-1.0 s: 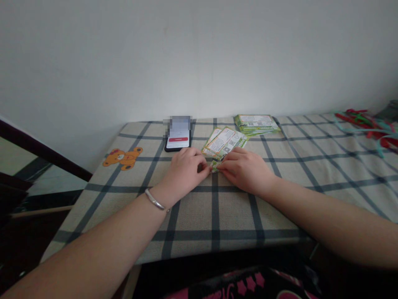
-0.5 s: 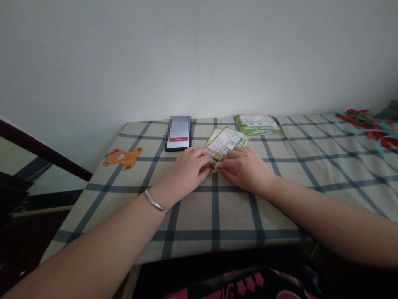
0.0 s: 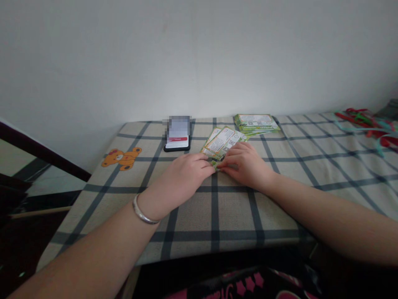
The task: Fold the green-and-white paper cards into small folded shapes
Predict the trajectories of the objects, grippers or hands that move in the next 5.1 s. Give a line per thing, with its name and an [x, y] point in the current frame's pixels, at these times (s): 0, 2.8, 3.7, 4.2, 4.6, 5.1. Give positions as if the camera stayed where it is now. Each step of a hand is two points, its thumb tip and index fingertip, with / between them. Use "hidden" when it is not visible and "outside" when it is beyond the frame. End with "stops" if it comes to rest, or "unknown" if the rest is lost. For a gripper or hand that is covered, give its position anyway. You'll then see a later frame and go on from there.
right hand: [221, 168]/[220, 170] [232, 170]/[225, 172] [223, 168]/[221, 166] [224, 169]/[222, 169] [223, 170]/[219, 170] [222, 172]/[218, 171]

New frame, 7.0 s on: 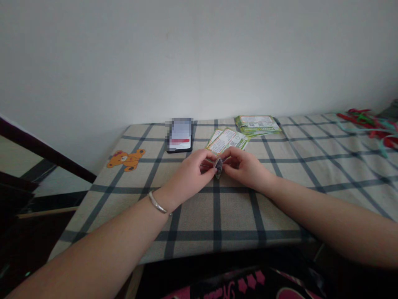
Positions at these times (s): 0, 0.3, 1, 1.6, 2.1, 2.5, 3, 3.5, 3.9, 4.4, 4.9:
left hand: [216, 169]/[218, 161] [215, 168]/[218, 160] [215, 169]/[216, 160] [212, 171]/[217, 166] [215, 168]/[219, 166] [215, 171]/[221, 167] [215, 171]/[220, 165] [217, 174]/[222, 168] [218, 176]/[223, 171] [216, 176]/[221, 174] [207, 173]/[217, 174]
right hand: [223, 168]/[220, 163] [223, 167]/[219, 165] [222, 167]/[216, 164] [222, 170]/[220, 167] [222, 170]/[222, 169] [222, 167]/[223, 170] [222, 167]/[222, 168] [226, 165]/[225, 167] [225, 168]/[222, 169] [226, 171]/[224, 174] [224, 178]/[221, 180]

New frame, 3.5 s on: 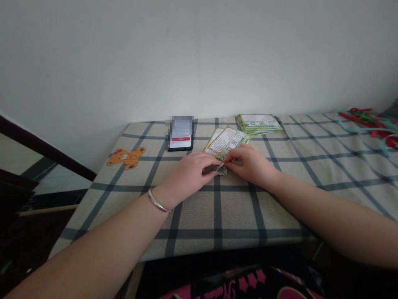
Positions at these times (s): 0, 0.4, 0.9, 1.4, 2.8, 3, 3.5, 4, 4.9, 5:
left hand: [217, 172]/[223, 166] [219, 174]/[223, 169] [217, 175]/[222, 173] [208, 171]/[218, 172] [215, 171]/[215, 165] [215, 171]/[214, 165] [214, 166]/[212, 162] [222, 168]/[222, 169] [219, 167]/[219, 164] [218, 168]/[217, 164]
right hand: [227, 164]/[226, 166] [226, 166]/[223, 168] [227, 170]/[225, 173] [225, 176]/[222, 179] [227, 179]/[222, 182] [225, 178]/[223, 180] [221, 172]/[224, 168] [221, 169]/[228, 174] [223, 167]/[229, 172] [223, 166]/[229, 171]

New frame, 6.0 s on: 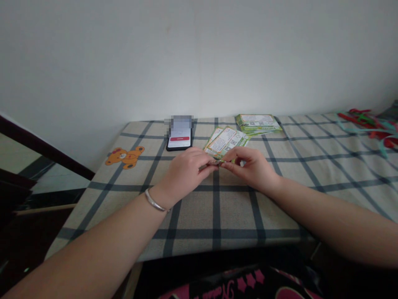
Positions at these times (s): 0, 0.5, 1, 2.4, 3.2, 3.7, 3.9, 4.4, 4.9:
left hand: [216, 168]/[213, 167] [214, 165]/[211, 171] [215, 165]/[216, 162] [214, 166]/[213, 171] [210, 160]/[211, 162] [209, 164]/[213, 156] [208, 164]/[214, 155] [207, 161]/[214, 152] [204, 158]/[212, 152]
right hand: [222, 165]/[225, 167] [221, 165]/[226, 168] [222, 165]/[223, 166] [224, 167]/[221, 169] [226, 161]/[224, 163] [225, 167]/[223, 169] [229, 166]/[227, 165] [233, 163]/[229, 159] [234, 160]/[232, 156]

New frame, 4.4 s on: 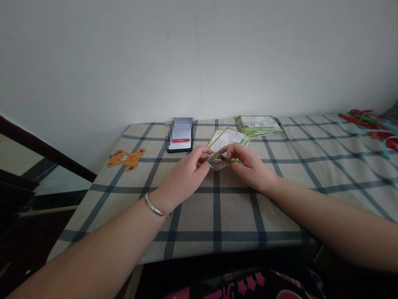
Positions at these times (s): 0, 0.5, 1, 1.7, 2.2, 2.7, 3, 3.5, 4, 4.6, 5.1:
folded green-and-white paper card: [218, 160] [218, 159] [218, 166] [218, 166] [219, 168] [220, 169] [218, 169] [218, 169] [217, 173] stops
left hand: [207, 163]/[214, 154] [205, 160]/[212, 154] [209, 167]/[215, 159] [212, 172]/[218, 164] [211, 171]/[220, 165] [210, 171]/[212, 169] [210, 173]/[210, 168] [210, 171]/[207, 170] [217, 175]/[206, 175] stops
right hand: [234, 165]/[230, 161] [234, 162]/[232, 158] [224, 167]/[218, 164] [221, 169]/[222, 171] [222, 170]/[220, 168] [221, 169]/[224, 168] [224, 171]/[229, 169] [226, 171]/[230, 171] [220, 176]/[229, 172] stops

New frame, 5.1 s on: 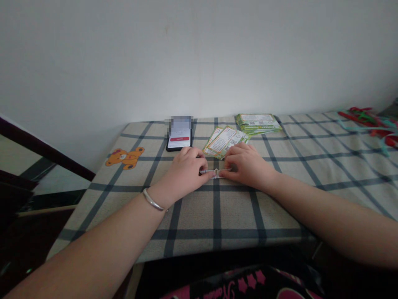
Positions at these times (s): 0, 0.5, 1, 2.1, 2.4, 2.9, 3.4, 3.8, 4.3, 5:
folded green-and-white paper card: [215, 174] [215, 174] [216, 174] [216, 173] [217, 173] [220, 168] [218, 167] [217, 161] [217, 156] [221, 148]
left hand: [215, 174]/[204, 174] [212, 174]/[202, 173] [208, 173]/[198, 172] [214, 176]/[207, 168] [214, 177]/[209, 170] [217, 174]/[214, 171] [216, 169]/[211, 172] [209, 164]/[209, 163] [204, 160]/[207, 160] [204, 161]/[201, 163]
right hand: [220, 175]/[228, 172] [221, 174]/[230, 171] [226, 170]/[233, 170] [228, 168]/[230, 169] [224, 178]/[225, 171] [223, 171]/[222, 169] [223, 168]/[223, 170] [225, 162]/[228, 165] [232, 157]/[227, 157] [241, 146]/[240, 147]

